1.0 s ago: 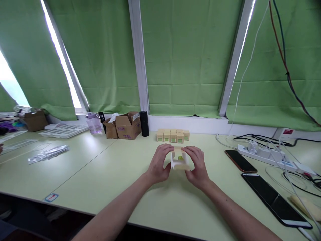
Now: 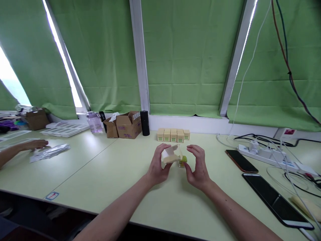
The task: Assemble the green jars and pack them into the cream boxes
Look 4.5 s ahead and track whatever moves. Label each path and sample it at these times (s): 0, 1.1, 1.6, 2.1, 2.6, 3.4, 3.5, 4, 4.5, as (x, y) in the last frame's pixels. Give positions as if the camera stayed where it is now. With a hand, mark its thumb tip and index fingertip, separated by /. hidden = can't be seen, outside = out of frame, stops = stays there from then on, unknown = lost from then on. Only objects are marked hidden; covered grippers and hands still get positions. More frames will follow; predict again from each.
small cream cardboard box: (171, 156) (175, 153) (176, 153) (176, 154) (176, 154) (177, 154) (177, 154) (179, 153) (176, 152)
left hand: (172, 163)/(168, 148) (169, 154)/(167, 146) (174, 161)/(173, 151) (174, 159)/(173, 151) (174, 159)/(173, 152) (175, 159)/(174, 153) (175, 160)/(174, 153) (180, 171)/(176, 147) unknown
right hand: (187, 162)/(188, 150) (183, 162)/(179, 152) (183, 160)/(180, 150) (182, 161)/(180, 151) (182, 161)/(180, 151) (184, 159)/(180, 152) (184, 159)/(180, 152) (185, 157)/(183, 149) (183, 159)/(180, 150)

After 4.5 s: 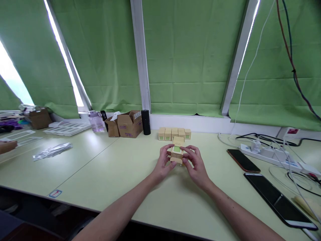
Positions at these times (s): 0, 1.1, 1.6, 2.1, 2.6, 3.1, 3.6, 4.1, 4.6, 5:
small cream cardboard box: (177, 151) (176, 151) (176, 151) (176, 151) (173, 145) (168, 150) (171, 160) (171, 161) (172, 163) (174, 165)
small green jar: (183, 160) (183, 160) (183, 160) (183, 160) (183, 160) (183, 160) (183, 160) (184, 160) (183, 160) (190, 149)
right hand: (184, 158)/(181, 149) (181, 162)/(180, 151) (182, 159)/(180, 151) (183, 158)/(179, 152) (180, 165)/(174, 153) (187, 160)/(183, 154) (189, 164)/(185, 153) (187, 163)/(184, 154) (187, 163)/(184, 154) (191, 151)/(193, 144)

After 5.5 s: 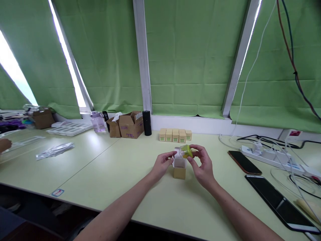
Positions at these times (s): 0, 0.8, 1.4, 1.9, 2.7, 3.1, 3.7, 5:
small green jar: (186, 152) (186, 156) (181, 162) (180, 164) (180, 165) stops
left hand: (176, 158)/(178, 153) (171, 163)/(177, 153) (171, 163)/(176, 154) (171, 163)/(177, 153) (171, 163)/(177, 154) (172, 163)/(177, 154) (174, 159)/(177, 154) (179, 162)/(175, 156)
right hand: (189, 156)/(191, 148) (188, 158)/(189, 151) (186, 167)/(183, 160) (184, 160)/(181, 162) (183, 161)/(180, 164) (183, 162)/(179, 165) (191, 154)/(187, 153) (189, 161)/(187, 153)

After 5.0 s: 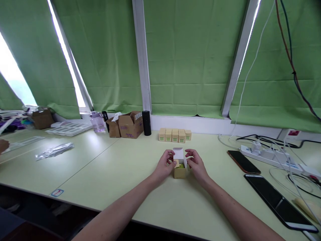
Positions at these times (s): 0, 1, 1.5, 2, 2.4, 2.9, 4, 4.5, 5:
left hand: (178, 162)/(174, 156) (178, 162)/(173, 154) (177, 163)/(176, 160) (178, 162)/(177, 162) (175, 161)/(175, 160) (175, 166)/(177, 166) (174, 168)/(175, 169) (174, 169)/(175, 171) (170, 161)/(175, 160)
right hand: (188, 161)/(186, 152) (182, 161)/(184, 153) (182, 161)/(183, 154) (186, 161)/(184, 160) (185, 164)/(184, 164) (185, 166)/(184, 167) (187, 168)/(186, 171) (187, 169)/(187, 172) (188, 169)/(184, 163)

